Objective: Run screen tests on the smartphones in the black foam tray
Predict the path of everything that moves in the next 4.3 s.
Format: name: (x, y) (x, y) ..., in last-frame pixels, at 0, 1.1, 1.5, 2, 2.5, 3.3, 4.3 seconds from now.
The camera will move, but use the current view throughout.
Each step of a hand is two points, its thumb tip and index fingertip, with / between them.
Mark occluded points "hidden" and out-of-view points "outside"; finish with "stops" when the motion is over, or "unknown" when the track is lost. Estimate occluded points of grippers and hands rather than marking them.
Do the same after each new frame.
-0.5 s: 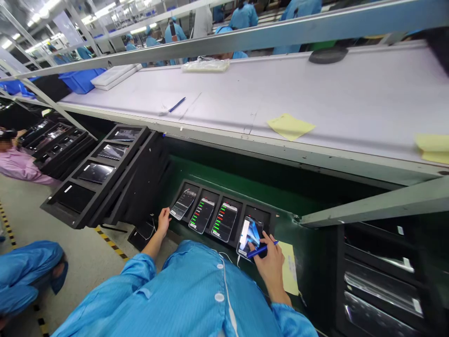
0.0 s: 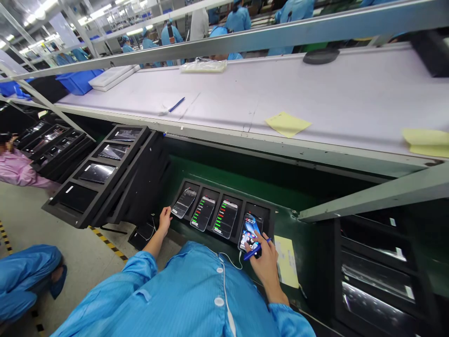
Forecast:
blue pen: (255, 251) (263, 224) (266, 251) (263, 250) (263, 251) (263, 251) (260, 245)
right hand: (247, 245)/(250, 242) (254, 220)/(261, 219) (252, 247)/(262, 245) (252, 246)/(261, 248) unknown

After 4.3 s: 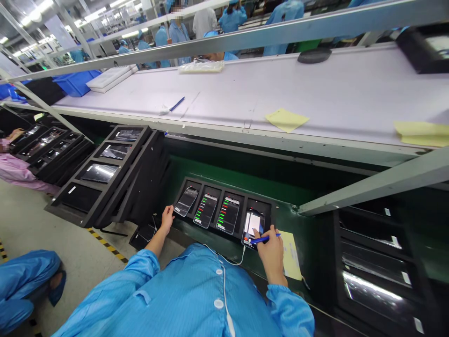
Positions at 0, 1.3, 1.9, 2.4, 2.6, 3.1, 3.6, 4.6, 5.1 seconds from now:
blue pen: (264, 240) (260, 245) (256, 249) (261, 254) (254, 257) (262, 260) (264, 263) (255, 267) (257, 261)
white earphone cable: (235, 264) (235, 264) (235, 264) (235, 264) (235, 264) (235, 264) (235, 264) (238, 267) (243, 269)
left hand: (173, 205)/(174, 209) (174, 205)/(174, 209) (174, 204)/(173, 209) (174, 205)/(173, 209) (173, 205)/(173, 209) (173, 205)/(174, 209) (174, 205)/(174, 209) (242, 253)/(241, 255) (251, 247)/(250, 252)
right hand: (254, 231)/(260, 239) (252, 235)/(254, 228) (252, 239)/(253, 233) (253, 245)/(255, 239) (247, 246)/(248, 237) (253, 249)/(256, 241) (255, 252)/(256, 244) (249, 255)/(248, 248) (251, 248)/(250, 241)

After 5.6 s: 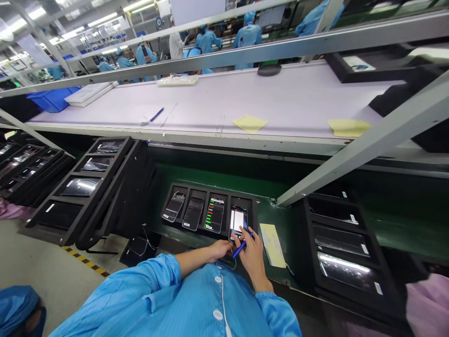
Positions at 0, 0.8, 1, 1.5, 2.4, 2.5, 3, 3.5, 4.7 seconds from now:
blue pen: (241, 247) (249, 248) (247, 248) (253, 250) (249, 248) (248, 249) (250, 245) (251, 242) (238, 245)
right hand: (236, 238)/(236, 229) (242, 238)/(243, 239) (240, 239)/(241, 236) (245, 241)/(246, 242) (241, 241)/(245, 244) (238, 242)/(245, 247) (244, 238)/(247, 243) (243, 234)/(248, 241) (234, 235)/(233, 231)

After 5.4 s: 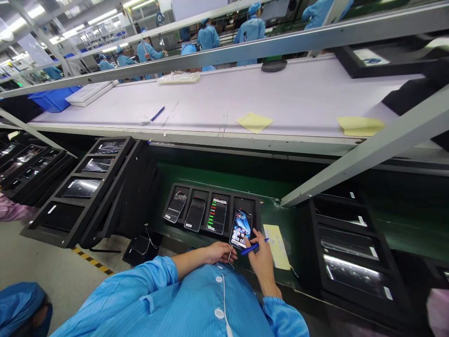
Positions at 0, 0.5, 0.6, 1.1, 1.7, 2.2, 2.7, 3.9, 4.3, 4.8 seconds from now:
blue pen: (253, 248) (251, 245) (251, 244) (241, 246) (246, 245) (242, 244) (246, 244) (255, 250) (263, 252) (263, 247)
white earphone cable: (229, 258) (229, 258) (229, 258) (228, 260) (227, 258) (227, 258) (226, 258) (229, 258) (230, 264) (193, 248)
left hand: (237, 249)/(233, 255) (237, 248)/(233, 255) (237, 248)/(233, 255) (236, 247)/(231, 253) (235, 247)/(230, 253) (235, 247)/(231, 253) (235, 247)/(231, 254) (237, 248)/(235, 254) (242, 240)/(239, 256) (171, 221)/(174, 231)
right hand: (245, 240)/(248, 241) (242, 241)/(248, 242) (243, 239)/(249, 242) (237, 239)/(238, 234) (241, 238)/(244, 241) (236, 238)/(237, 236) (240, 238)/(243, 241) (246, 244)/(250, 241) (254, 244)/(259, 248) (259, 239)/(262, 245)

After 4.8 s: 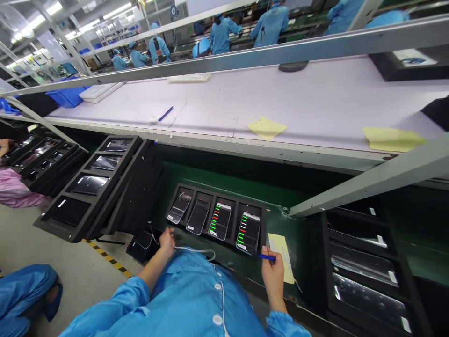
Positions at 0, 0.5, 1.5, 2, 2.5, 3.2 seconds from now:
blue pen: (267, 257) (277, 249) outside (434, 320) (429, 283) (246, 231)
black foam tray with four smartphones: (214, 220) (215, 219) (266, 244) (362, 266) (373, 255) (373, 255)
smartphone with lit screen: (248, 232) (249, 231) (341, 265) (410, 225) (373, 216) (373, 216)
white earphone cable: (194, 250) (180, 240) (197, 250) outside (329, 336) (198, 245)
left hand: (173, 221)/(176, 231) (170, 206)/(164, 217) (199, 228)/(196, 222) outside/(333, 324) (316, 285)/(311, 295) (180, 209)/(177, 207)
right hand: (263, 248)/(265, 254) (265, 239)/(272, 248) (380, 301)/(401, 331) unknown

